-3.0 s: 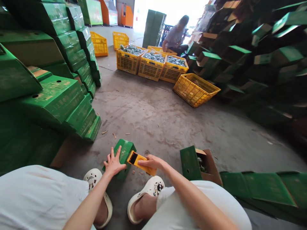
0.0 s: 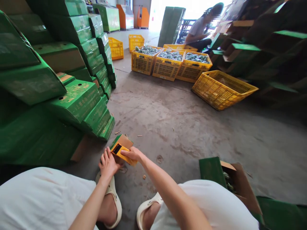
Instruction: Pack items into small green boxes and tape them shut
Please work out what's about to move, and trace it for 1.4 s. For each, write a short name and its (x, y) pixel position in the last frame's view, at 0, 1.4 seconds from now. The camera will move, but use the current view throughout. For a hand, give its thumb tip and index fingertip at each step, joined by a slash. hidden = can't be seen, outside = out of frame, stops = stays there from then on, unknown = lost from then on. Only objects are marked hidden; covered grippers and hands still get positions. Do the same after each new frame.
small green cardboard box: (120, 149) (131, 157)
left hand: (119, 162)/(109, 146) (130, 170)/(126, 151)

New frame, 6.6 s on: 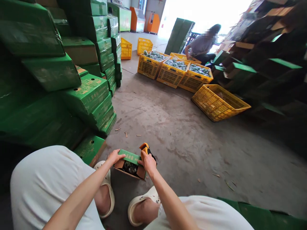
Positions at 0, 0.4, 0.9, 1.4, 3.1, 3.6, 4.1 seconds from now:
right hand: (139, 162)/(142, 154) (139, 162)/(142, 153) (138, 162)/(142, 153) (138, 163)/(142, 154) (144, 162)/(142, 151) stops

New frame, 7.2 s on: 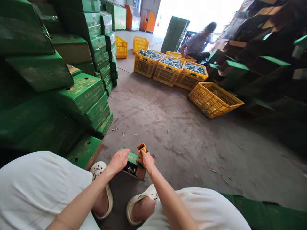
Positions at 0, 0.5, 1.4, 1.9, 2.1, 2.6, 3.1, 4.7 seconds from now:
small green cardboard box: (132, 165) (129, 166) (129, 165) (127, 166) (126, 166) (126, 164) (126, 165) (125, 167)
left hand: (126, 160)/(130, 153) (122, 171)/(122, 173) (125, 167)/(124, 162) (122, 160)/(121, 162) (120, 158)/(120, 161) (131, 163)/(128, 153) (122, 162)/(129, 159) (116, 167)/(122, 155)
right hand: (137, 161)/(141, 153) (138, 165)/(138, 154) (141, 161)/(140, 157) (138, 164)/(138, 159) stops

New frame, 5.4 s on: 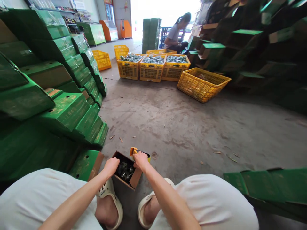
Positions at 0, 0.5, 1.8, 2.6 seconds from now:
left hand: (115, 162)/(117, 166) (120, 160)/(121, 158) (116, 168)/(116, 168) (118, 170)/(122, 165)

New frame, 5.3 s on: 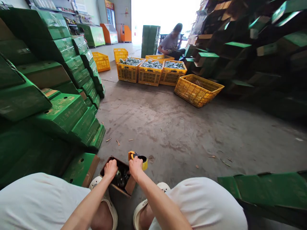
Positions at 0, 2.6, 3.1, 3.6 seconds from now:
yellow tape dispenser: (138, 160) (128, 180) stops
left hand: (114, 167)/(115, 165) (133, 183)/(134, 181) (114, 178)/(119, 168) (114, 173)/(118, 168)
right hand: (131, 167)/(132, 164) (138, 159)/(138, 159) (135, 179)/(134, 179) (130, 172)/(127, 170)

